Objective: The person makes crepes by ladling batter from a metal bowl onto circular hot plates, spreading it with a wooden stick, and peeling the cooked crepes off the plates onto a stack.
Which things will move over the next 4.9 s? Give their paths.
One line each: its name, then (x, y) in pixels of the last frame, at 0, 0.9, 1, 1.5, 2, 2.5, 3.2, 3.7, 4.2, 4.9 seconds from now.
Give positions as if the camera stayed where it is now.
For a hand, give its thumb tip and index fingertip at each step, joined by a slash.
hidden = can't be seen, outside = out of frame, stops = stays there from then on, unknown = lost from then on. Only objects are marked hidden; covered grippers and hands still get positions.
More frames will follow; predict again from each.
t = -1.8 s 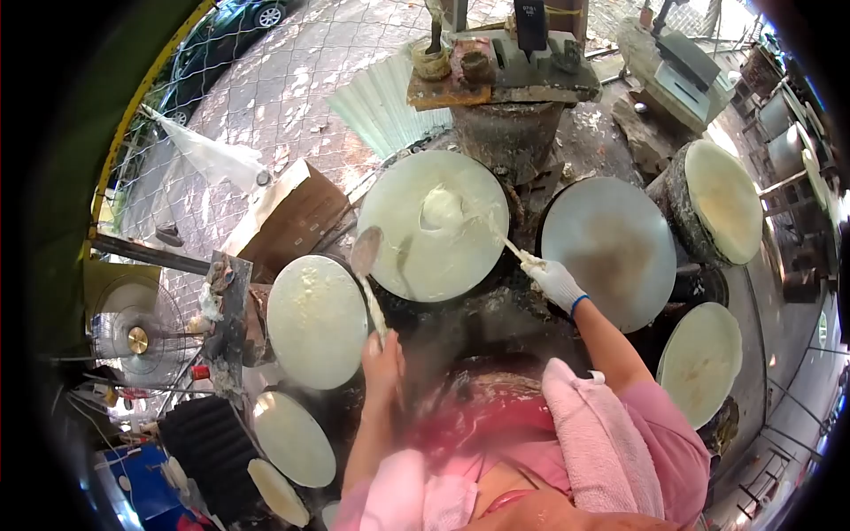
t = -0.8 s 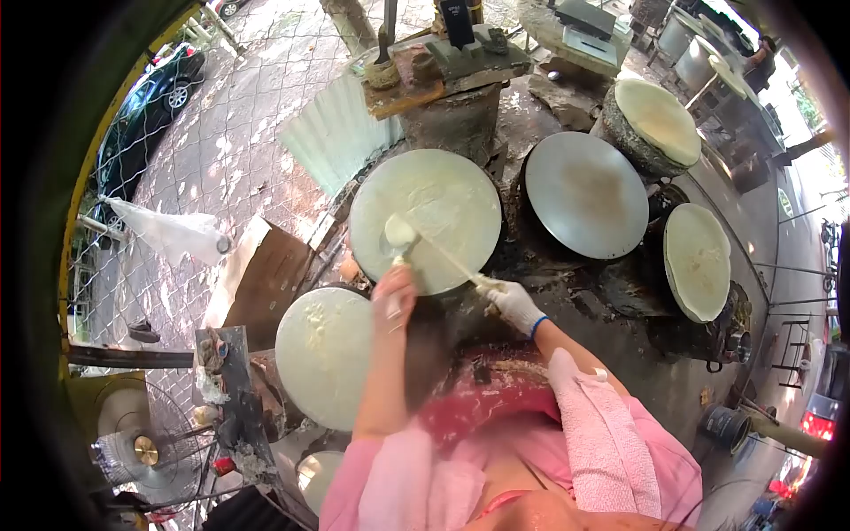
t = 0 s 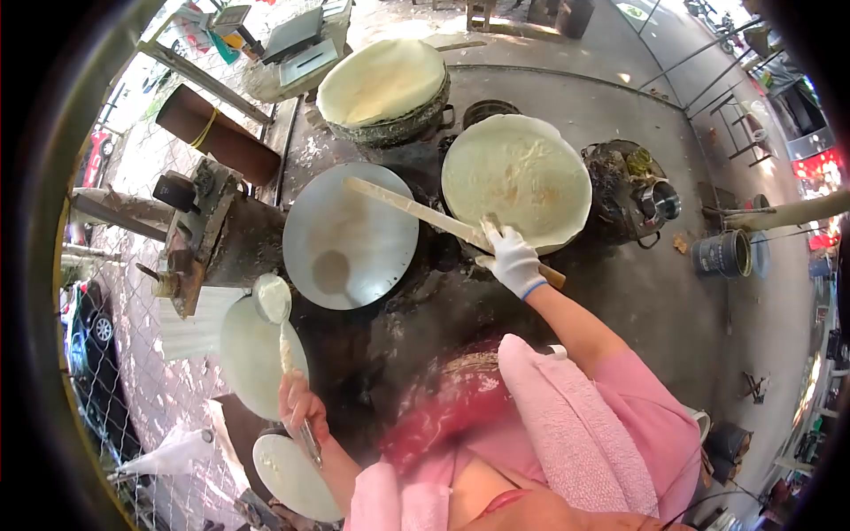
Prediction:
metal ladle with wrapped handle: (286, 345) (281, 362) (288, 370) (369, 422) (471, 495) (642, 519) (631, 477) (670, 492) outside (489, 438)
flat wooden spreading stick: (445, 223) (416, 30) outside (436, 44) (462, 212) (488, 467) (604, 466) (649, 454) (550, 457) (501, 270)
large cooked crepe: (517, 181) (468, 84) (412, 66) (374, 80) stops
left hand: (278, 382)/(290, 376) (288, 387)/(297, 379) (296, 394)/(305, 386) (391, 451)/(396, 429) (506, 505)/(506, 495) (644, 509)/(643, 503) (637, 474)/(642, 464) (678, 486)/(680, 487) outside (501, 456)/(520, 446)
right hand: (483, 262)/(488, 220) (428, 31)/(413, 25) outside (422, 56)/(427, 56) (430, 64)/(434, 55) (554, 430)/(534, 428) (624, 440)/(605, 447) (657, 414)/(642, 418) (592, 405)/(576, 408) (564, 288)/(552, 269)

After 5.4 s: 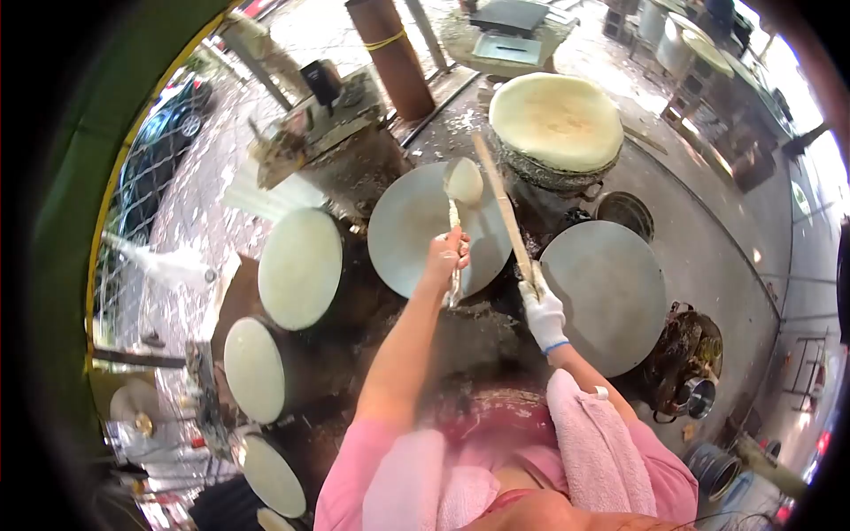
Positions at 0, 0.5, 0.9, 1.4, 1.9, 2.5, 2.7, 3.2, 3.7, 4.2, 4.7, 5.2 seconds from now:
metal ladle with wrapped handle: (454, 216) (352, 188) (343, 240) (327, 253) (332, 269) (338, 279) (338, 285) (341, 259) (364, 291) (313, 278) (300, 307) (324, 318)
flat wooden spreading stick: (509, 220) (464, 229) (446, 222) (489, 215) (450, 210) (464, 216) (438, 216) (433, 234) (438, 256) (374, 264) (404, 305) (465, 309)
left hand: (459, 225)/(467, 241) (362, 215)/(358, 210) (345, 274)/(343, 268) (337, 281)/(336, 286) (344, 291)/(345, 299) (351, 305)/(351, 314) (351, 312)/(354, 320) (350, 280)/(347, 287) (361, 320)/(352, 320) (316, 313)/(317, 314) (307, 338)/(307, 341) (336, 343)/(339, 350)
right hand: (523, 287)/(538, 266) (462, 270)/(468, 263) (459, 268)/(467, 261) (498, 250)/(504, 241) (482, 244)/(479, 238) (493, 229)/(491, 220) (488, 235)/(481, 230) (493, 236)/(489, 235) (497, 266)/(491, 263) (375, 296)/(375, 303) (402, 318)/(416, 325) (468, 318)/(482, 322)

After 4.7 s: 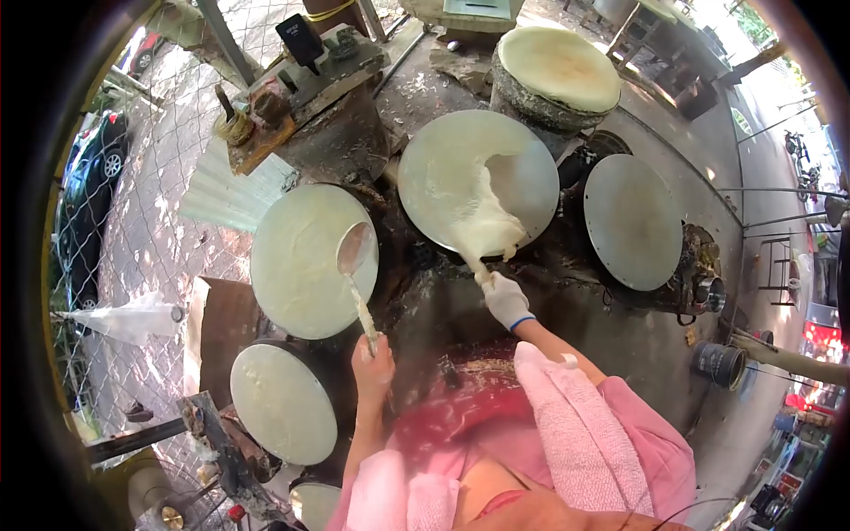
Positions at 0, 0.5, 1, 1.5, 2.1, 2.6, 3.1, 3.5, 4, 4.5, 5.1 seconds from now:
metal ladle with wrapped handle: (359, 299) (425, 297) (448, 289) (446, 301) (473, 246) (494, 171) (476, 206) (591, 156) (668, 210) (641, 202) (627, 236)
flat wooden spreading stick: (475, 263) (539, 251) (533, 184) (514, 147) (565, 197) (546, 239) (508, 222) (600, 226) (684, 243) (679, 229) (677, 215)
left hand: (382, 335)/(382, 339) (450, 323)/(453, 330) (474, 316)/(475, 326) (469, 326)/(470, 334) (493, 276)/(494, 285) (498, 190)/(492, 194) (475, 208)/(482, 214) (583, 168)/(589, 188) (675, 226)/(666, 227) (644, 234)/(640, 236) (637, 273)/(635, 277)
right hand: (482, 277)/(492, 282) (548, 260)/(555, 261) (568, 222)/(573, 205) (553, 193)/(554, 170) (595, 232)/(585, 225) (557, 276)/(553, 266) (527, 270)/(518, 265) (608, 286)/(604, 273) (682, 286)/(691, 276) (682, 272)/(676, 265) (692, 251)/(691, 240)

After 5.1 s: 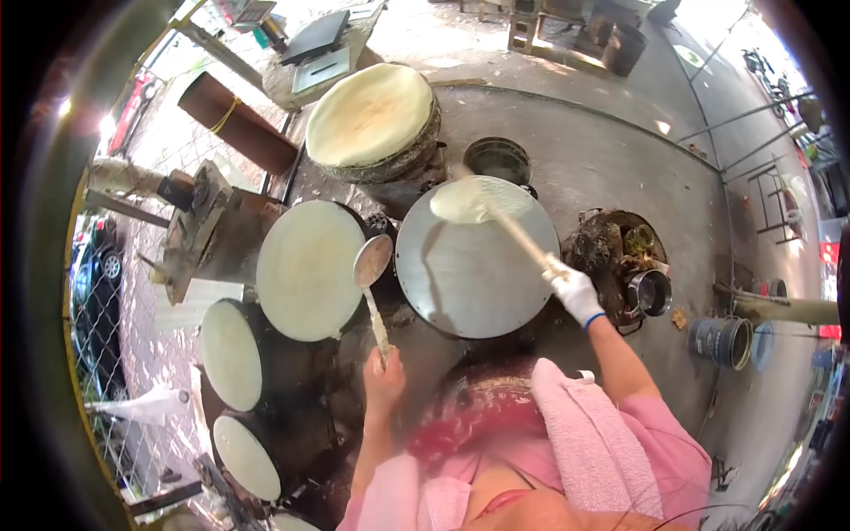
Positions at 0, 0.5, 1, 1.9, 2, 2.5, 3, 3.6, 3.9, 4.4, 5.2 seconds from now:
metal ladle with wrapped handle: (375, 313) (394, 346) (402, 369) (443, 359) (467, 368) (382, 408) (372, 448) (415, 447) (444, 445) (451, 452) (446, 424)
flat wooden spreading stick: (515, 232) (494, 234) (483, 267) (501, 294) (517, 302) (436, 316) (494, 338) (542, 270) (538, 255) (511, 210) (574, 264)
left hand: (396, 349)/(398, 353) (423, 373)/(425, 379) (432, 389)/(437, 395) (453, 395)/(447, 400) (474, 403)/(469, 408) (410, 432)/(412, 434) (402, 463)/(404, 464) (447, 459)/(449, 460) (479, 455)/(480, 457) (485, 460)/(488, 463) (480, 436)/(479, 439)
right hand: (548, 273)/(551, 255) (540, 259)/(534, 256) (544, 273)/(535, 270) (564, 282)/(556, 281) (582, 295)/(568, 289) (456, 347)/(460, 351) (501, 357)/(511, 356) (562, 309)/(565, 318) (578, 286)/(583, 288) (559, 227)/(556, 207) (596, 308)/(589, 295)

